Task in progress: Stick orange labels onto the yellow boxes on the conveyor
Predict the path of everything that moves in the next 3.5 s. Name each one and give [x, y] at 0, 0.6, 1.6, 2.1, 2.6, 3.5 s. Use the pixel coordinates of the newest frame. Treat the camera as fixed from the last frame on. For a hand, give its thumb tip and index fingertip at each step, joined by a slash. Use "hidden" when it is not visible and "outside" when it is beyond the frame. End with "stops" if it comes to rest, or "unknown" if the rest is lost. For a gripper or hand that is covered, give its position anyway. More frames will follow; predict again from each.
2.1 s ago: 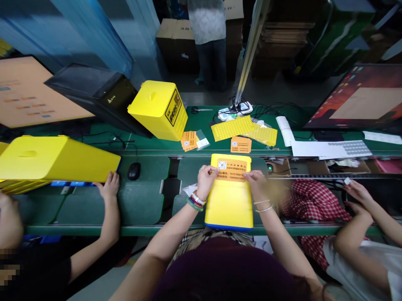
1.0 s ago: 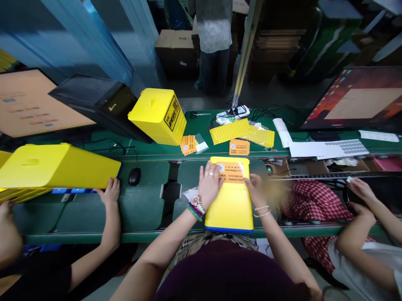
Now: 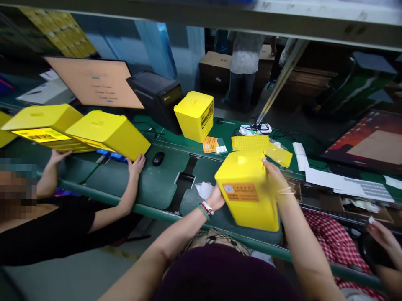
yellow box with blue base: [249, 190] [249, 197] [356, 211] stops
white backing papers: [204, 190] [208, 194] [242, 211] hidden hidden hidden
left hand: [224, 179]/[235, 182] [206, 193]/[204, 182] [247, 214]/[245, 213] [229, 211]/[226, 213] [226, 216]/[221, 217] [214, 201]/[209, 207]

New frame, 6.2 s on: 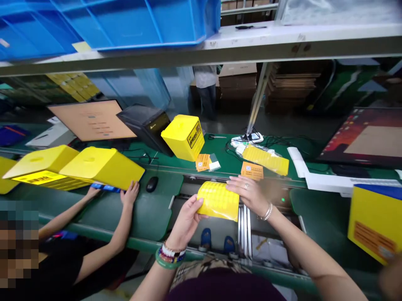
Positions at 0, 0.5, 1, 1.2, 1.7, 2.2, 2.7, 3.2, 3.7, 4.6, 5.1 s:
sheet of yellow dot stickers: [219, 201] [208, 246] [194, 260] [194, 257] [195, 248] [194, 241] [194, 227] [198, 217] [210, 241] [208, 252] [208, 254]
left hand: [203, 198]/[205, 195] [188, 245]/[192, 238] [175, 260]/[179, 257] [175, 261]/[179, 258] [179, 250]/[183, 239] [176, 241]/[174, 215] [173, 228]/[174, 221] [178, 229]/[177, 226] [191, 252]/[188, 252] [207, 230]/[206, 228] [205, 231]/[202, 231]
right hand: [237, 192]/[225, 190] [221, 254]/[212, 247] [224, 258]/[216, 240] [200, 279]/[201, 248] [195, 259]/[200, 245] [197, 248]/[199, 239] [205, 236]/[210, 217] [210, 239]/[224, 217] [210, 242]/[215, 233] [190, 250]/[197, 244] [193, 246]/[201, 241]

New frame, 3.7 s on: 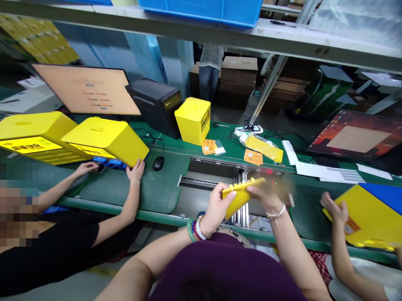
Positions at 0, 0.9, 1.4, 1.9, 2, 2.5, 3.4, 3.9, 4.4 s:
sheet of yellow dot stickers: [241, 194] [232, 206] [233, 206] [233, 206] [233, 206] [236, 206] [236, 206] [234, 199] [236, 184]
left hand: [236, 193]/[229, 197] [233, 190]/[230, 189] [227, 193]/[223, 194] [224, 196]/[221, 199] [224, 197]/[221, 200] [226, 200]/[223, 203] [222, 199]/[222, 201] [225, 189]/[226, 197] [214, 178]/[225, 196]
right hand: [246, 189]/[246, 186] [230, 196]/[232, 195] [228, 197]/[230, 196] [228, 195]/[232, 195] [228, 195]/[232, 195] [233, 197]/[235, 198] [230, 197]/[235, 195] [234, 189]/[234, 190] [240, 183]/[239, 181]

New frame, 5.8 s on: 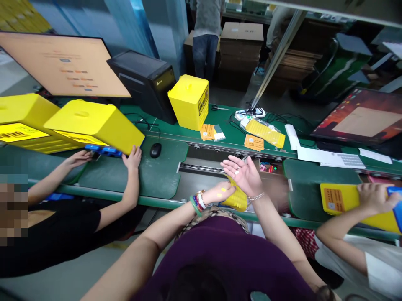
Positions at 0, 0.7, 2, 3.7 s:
sheet of yellow dot stickers: [236, 196] [238, 191] [234, 173] [236, 182]
left hand: [237, 188]/[229, 196] [239, 177]/[236, 183] [231, 173]/[236, 174] [233, 177]/[237, 179]
right hand: [248, 156]/[230, 158] [239, 158]/[219, 161] [222, 190]/[219, 188] [233, 179]/[230, 177]

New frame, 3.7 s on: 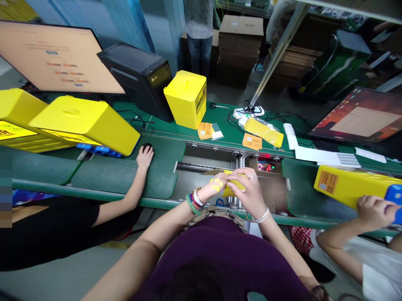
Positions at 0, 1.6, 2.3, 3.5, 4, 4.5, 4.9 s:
sheet of yellow dot stickers: [234, 184] [227, 179] [235, 178] [227, 175] stops
left hand: [231, 180]/[235, 181] [236, 183]/[236, 186] [230, 169]/[237, 173] [236, 190]/[233, 191] [235, 188]/[232, 190] [234, 191]/[230, 194] [235, 188]/[231, 192]
right hand: [231, 182]/[228, 180] [236, 183]/[232, 181] [249, 188]/[249, 189] [225, 191]/[224, 193] [231, 187]/[230, 189] [230, 185]/[230, 189] [233, 184]/[234, 188]

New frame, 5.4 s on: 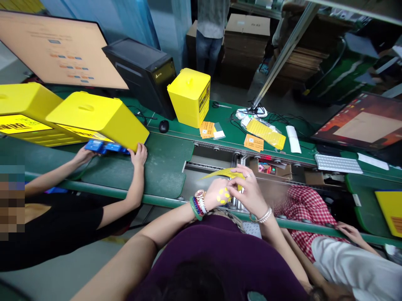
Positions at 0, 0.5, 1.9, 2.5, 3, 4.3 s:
sheet of yellow dot stickers: [225, 175] [226, 173] [237, 177] [246, 169] [252, 171] [231, 176]
left hand: [235, 190]/[231, 194] [235, 191]/[231, 195] [235, 196]/[242, 187] [232, 202]/[236, 198] [232, 202]/[237, 199] [228, 176]/[232, 167]
right hand: [230, 187]/[229, 188] [230, 189]/[232, 192] [260, 172]/[256, 163] [275, 163]/[270, 153] [279, 164]/[273, 153] [249, 179]/[248, 176]

